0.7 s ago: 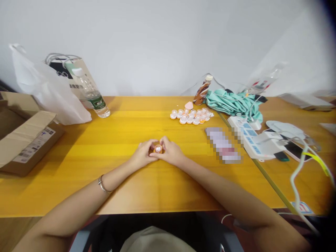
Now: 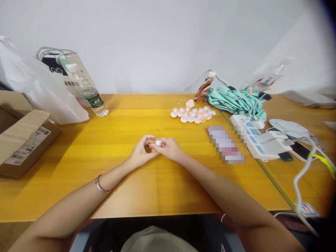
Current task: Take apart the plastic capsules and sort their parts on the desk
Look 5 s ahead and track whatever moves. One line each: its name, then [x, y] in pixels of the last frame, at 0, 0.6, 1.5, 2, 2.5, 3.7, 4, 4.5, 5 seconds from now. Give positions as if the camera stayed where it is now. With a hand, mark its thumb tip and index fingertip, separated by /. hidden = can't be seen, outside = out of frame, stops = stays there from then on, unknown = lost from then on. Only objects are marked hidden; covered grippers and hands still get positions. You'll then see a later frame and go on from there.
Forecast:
clear plastic capsule dome: [158, 143] [159, 146] [158, 146] [158, 145] [157, 147] [156, 145] [155, 146] [150, 120] [156, 114]
left hand: [159, 151]/[156, 139] [159, 153]/[156, 139] [158, 153]/[155, 136] [158, 153]/[155, 135] [158, 154]/[156, 135] [159, 153]/[158, 133] [159, 154]/[158, 135] [151, 123]/[151, 116] [158, 116]/[156, 110]
right hand: [152, 145]/[159, 150] [156, 149]/[158, 143] [157, 154]/[153, 139] [156, 151]/[155, 140] [156, 154]/[157, 146] [157, 153]/[155, 146] stops

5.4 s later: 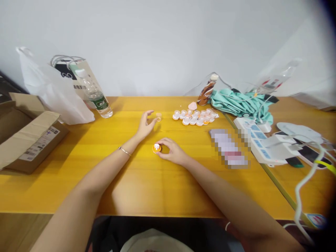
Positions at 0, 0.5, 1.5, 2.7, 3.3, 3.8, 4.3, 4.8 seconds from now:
orange plastic disc: [157, 149] [157, 149] [156, 153] [156, 157] stops
small white printed figure: [156, 146] [156, 146] [153, 142] [152, 139] [155, 141] [154, 140] [154, 138] [156, 143]
cluster of plastic capsules: [195, 116] [195, 116] [195, 116] [195, 116] [195, 116] [198, 117] [202, 117] [202, 117]
left hand: [156, 119]/[154, 112] [159, 149]/[161, 145] [157, 146]/[155, 142] [155, 143]/[154, 138] [157, 145]/[157, 140] [156, 144]/[156, 139] [156, 142]/[155, 137] [155, 145]/[158, 142]
right hand: [158, 152]/[155, 145] [156, 152]/[155, 148] [161, 143]/[159, 140] [153, 163]/[152, 154] [167, 121]/[165, 116] unknown

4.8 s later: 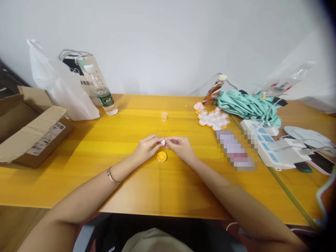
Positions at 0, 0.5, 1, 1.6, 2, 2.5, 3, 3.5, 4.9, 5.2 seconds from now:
flat white printed figure piece: hidden hidden [164, 141] [176, 132] [172, 128] stops
small white printed figure: [163, 142] [163, 143] [161, 141] [157, 138] [159, 137] [159, 137] [161, 138] [162, 138] [164, 142] [164, 141]
left hand: [162, 144]/[165, 141] [162, 145]/[164, 143] [163, 144]/[163, 139] [160, 140]/[160, 136] [160, 140]/[161, 135] [161, 141]/[161, 135] [159, 141]/[165, 135] [160, 143]/[164, 135] [159, 144]/[165, 139] [161, 144]/[164, 140]
right hand: [164, 140]/[161, 141] [163, 142]/[162, 141] [165, 141]/[165, 138] [176, 131]/[177, 132] [172, 127]/[173, 128] [177, 128]/[174, 128] [163, 140]/[163, 136] [161, 142]/[164, 140] [164, 142]/[162, 140] [164, 141]/[162, 140]

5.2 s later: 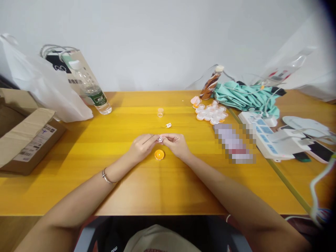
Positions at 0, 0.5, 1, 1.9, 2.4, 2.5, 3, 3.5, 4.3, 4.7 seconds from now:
flat white printed figure piece: hidden hidden [160, 135] [162, 140] [166, 129] stops
small white printed figure: [160, 139] [159, 137] [157, 135] [153, 135] [150, 130] [151, 131] [155, 136] [177, 127] [193, 126] [193, 126]
left hand: [157, 142]/[160, 138] [157, 141]/[159, 135] [158, 139]/[157, 134] [155, 135]/[154, 135] [154, 134]/[152, 133] [154, 135]/[152, 133] [155, 136]/[155, 139] [156, 137]/[158, 135] [157, 138]/[160, 139] [157, 167]/[163, 151]
right hand: [160, 139]/[158, 138] [160, 136]/[160, 134] [160, 138]/[159, 133] [166, 139]/[164, 141] [165, 131]/[165, 132] [165, 130]/[165, 130] [158, 142]/[156, 131] [177, 132]/[174, 124] [193, 129]/[191, 121] [164, 157]/[165, 145]

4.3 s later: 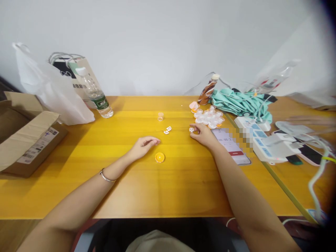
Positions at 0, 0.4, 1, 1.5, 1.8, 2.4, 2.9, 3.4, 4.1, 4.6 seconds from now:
orange plastic disc: [160, 157] [160, 157] [157, 146] [137, 125] stops
left hand: [158, 141]/[160, 142] [158, 169]/[164, 154] [158, 149]/[156, 143] [137, 127]/[135, 124] [137, 127]/[135, 125] [160, 154]/[162, 152] [161, 154]/[160, 154] [157, 154]/[157, 156] [135, 139]/[134, 140] [163, 154]/[165, 154]
right hand: [192, 133]/[190, 125] [164, 159]/[166, 148] [161, 160]/[163, 153] [161, 159]/[162, 153] [162, 159]/[161, 153] [160, 157]/[162, 151] stops

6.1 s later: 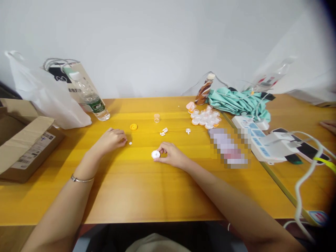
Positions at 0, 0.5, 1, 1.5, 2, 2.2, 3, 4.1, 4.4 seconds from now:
white round capsule base: [156, 155] [156, 154] [156, 154] [157, 154] [157, 154] [157, 154] [155, 154] [156, 153] [150, 148]
left hand: [124, 140]/[124, 142] [131, 143]/[130, 143] [154, 154]/[154, 152] [153, 155]/[153, 155] [154, 155]/[154, 155] [154, 153]/[153, 153] [114, 141]/[113, 144] [156, 160]/[157, 151] [150, 151]/[151, 145]

